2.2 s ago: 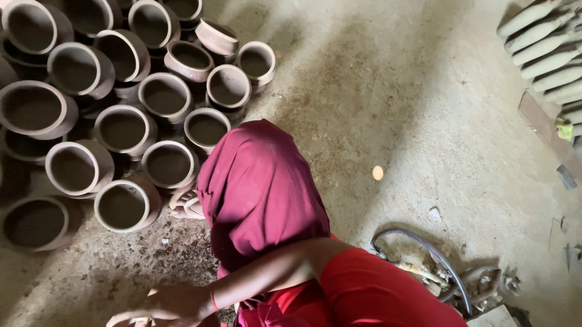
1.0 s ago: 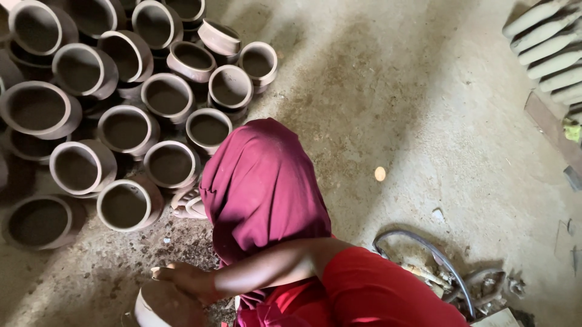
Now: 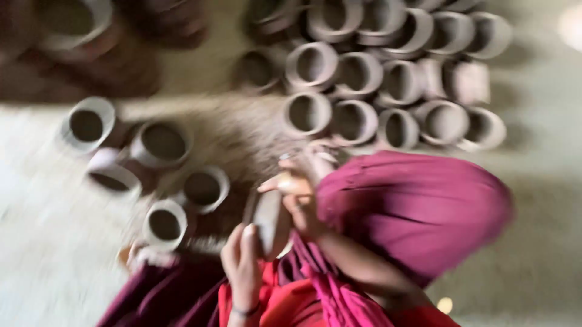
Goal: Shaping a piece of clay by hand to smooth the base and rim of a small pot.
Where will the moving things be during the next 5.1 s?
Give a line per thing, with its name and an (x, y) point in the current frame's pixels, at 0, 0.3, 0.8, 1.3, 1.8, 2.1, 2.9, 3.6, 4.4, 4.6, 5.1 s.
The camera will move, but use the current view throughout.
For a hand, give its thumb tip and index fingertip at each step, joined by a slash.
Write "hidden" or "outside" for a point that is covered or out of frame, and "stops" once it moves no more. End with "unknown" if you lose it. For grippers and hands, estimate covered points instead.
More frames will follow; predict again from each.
small clay pot: (269, 223) (279, 217) (283, 212) (283, 212) (260, 238) (258, 247) (265, 238) (268, 233) (248, 235) (250, 232) (250, 231)
ring-shaped smoothing tool: (293, 185) (288, 171) (292, 171) (292, 170) (251, 255) (252, 259) (283, 255) (291, 200) (255, 253) stops
right hand: (279, 188)/(268, 164) (299, 174)/(288, 160) (302, 177)/(284, 177) (302, 176)/(284, 176) (256, 244)/(258, 207) (248, 269)/(239, 231) (270, 268)/(266, 241) (285, 209)/(282, 183) (251, 266)/(243, 232) stops

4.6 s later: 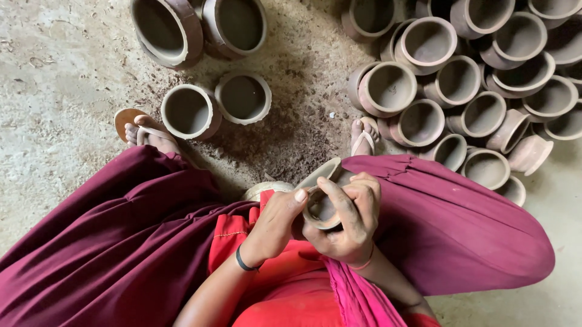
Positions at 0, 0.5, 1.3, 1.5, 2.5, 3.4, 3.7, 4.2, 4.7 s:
small clay pot: (320, 184) (322, 184) (320, 195) (314, 193) (308, 177) (329, 182) (326, 184) (320, 188) (323, 183)
ring-shaped smoothing tool: (323, 208) (324, 207) (336, 220) (341, 217) (313, 213) (356, 144) (356, 144) (369, 158) (370, 164)
left hand: (300, 191)/(322, 200) (301, 191)/(321, 203) (298, 183)/(305, 204) (292, 180)/(301, 199) (275, 175)/(297, 171) (307, 193)/(297, 205) (297, 184)/(290, 202) (302, 188)/(293, 203) (315, 192)/(300, 202)
right hand: (307, 213)/(325, 180) (308, 216)/(326, 179) (326, 225)/(334, 190) (331, 226)/(343, 190) (306, 218)/(324, 187) (356, 152)/(350, 138) (357, 152)/(345, 140) (363, 159)/(359, 138) (365, 166)/(363, 144)

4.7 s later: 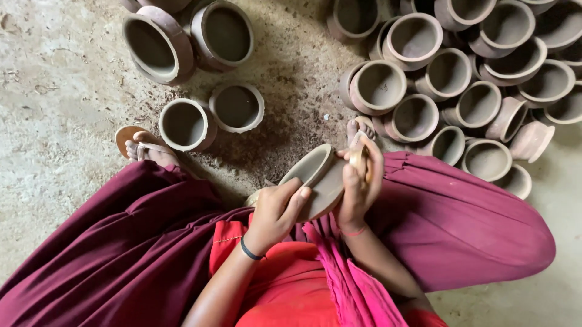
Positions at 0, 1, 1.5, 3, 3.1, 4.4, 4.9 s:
small clay pot: (314, 183) (309, 182) (311, 182) (301, 189) (302, 188) (314, 187) (301, 189)
ring-shaped smoothing tool: (359, 161) (317, 209) (314, 203) (314, 208) (315, 207) (331, 146) (332, 228)
left hand: (306, 192)/(293, 202) (293, 191)/(295, 210) (290, 192)/(301, 206) (273, 178)/(282, 193) (273, 177)/(281, 193) (301, 211)/(310, 211) (266, 182)/(295, 171)
right hand: (353, 163)/(352, 142) (303, 210)/(315, 182) (297, 207)/(312, 177) (304, 214)/(319, 178) (303, 216)/(318, 180) (337, 153)/(323, 140) (323, 224)/(328, 207)

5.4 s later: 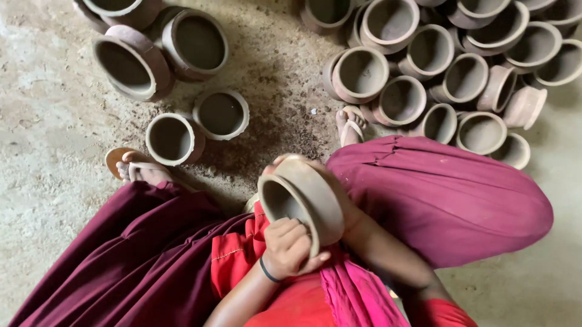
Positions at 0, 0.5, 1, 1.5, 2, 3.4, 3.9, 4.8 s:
small clay pot: (303, 202) (288, 196) (298, 220) (309, 210) (285, 194) (284, 197) (281, 187) (308, 192)
ring-shaped smoothing tool: (324, 215) (329, 202) (348, 224) (305, 162) (323, 195) (331, 212) (326, 216) (306, 150)
left hand: (320, 248)/(309, 235) (249, 195)/(281, 179) (323, 269)/(334, 232) (319, 240)/(328, 227) (304, 239)/(312, 217) (224, 207)/(268, 184) (232, 196)/(273, 169) (319, 241)/(323, 212)
right hand: (321, 163)/(299, 147) (317, 198)/(307, 167) (345, 237)/(336, 203) (316, 168)/(288, 159) (324, 199)/(318, 163) (332, 226)/(339, 177) (314, 222)/(321, 188) (311, 162)/(291, 146)

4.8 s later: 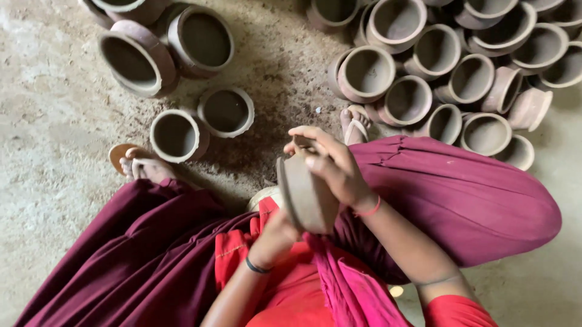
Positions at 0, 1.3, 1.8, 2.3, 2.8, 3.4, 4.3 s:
small clay pot: (307, 191) (305, 207) (298, 215) (298, 214) (295, 210) (318, 197) (301, 195)
ring-shaped smoothing tool: (306, 148) (318, 198) (298, 217) (298, 218) (313, 228) (329, 143) (310, 246)
left hand: (318, 240)/(322, 210) (281, 210)/(310, 200) (281, 206)/(311, 193) (280, 203)/(309, 193) (271, 199)/(310, 197) (321, 243)/(315, 236) (277, 177)/(298, 177)
right hand: (311, 160)/(291, 143) (320, 185)/(320, 152) (295, 223)/(289, 188) (294, 223)/(289, 188) (304, 223)/(302, 195) (337, 146)/(318, 138) (306, 239)/(307, 217)

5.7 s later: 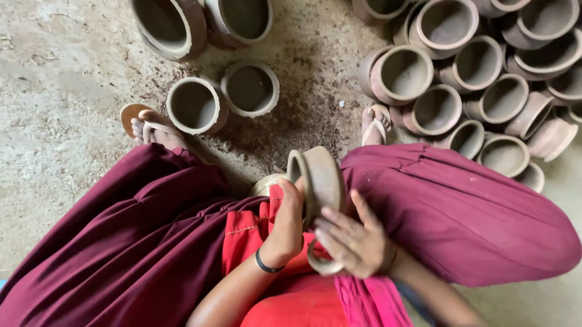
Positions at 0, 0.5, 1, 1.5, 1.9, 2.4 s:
small clay pot: (316, 183) (357, 199) (340, 185) (334, 181) (360, 180) (329, 144)
ring-shaped smoothing tool: (325, 256) (384, 151) (349, 222) (343, 221) (358, 249) (383, 128)
left hand: (278, 177)/(317, 171) (357, 246)/(342, 243) (310, 208)/(344, 204) (315, 181)/(342, 177) (315, 167)/(349, 177) (312, 137)/(308, 122)
right hand: (325, 240)/(331, 217) (390, 158)/(364, 142) (346, 231)/(349, 191) (341, 228)/(343, 193) (351, 232)/(366, 204) (383, 138)/(380, 124)

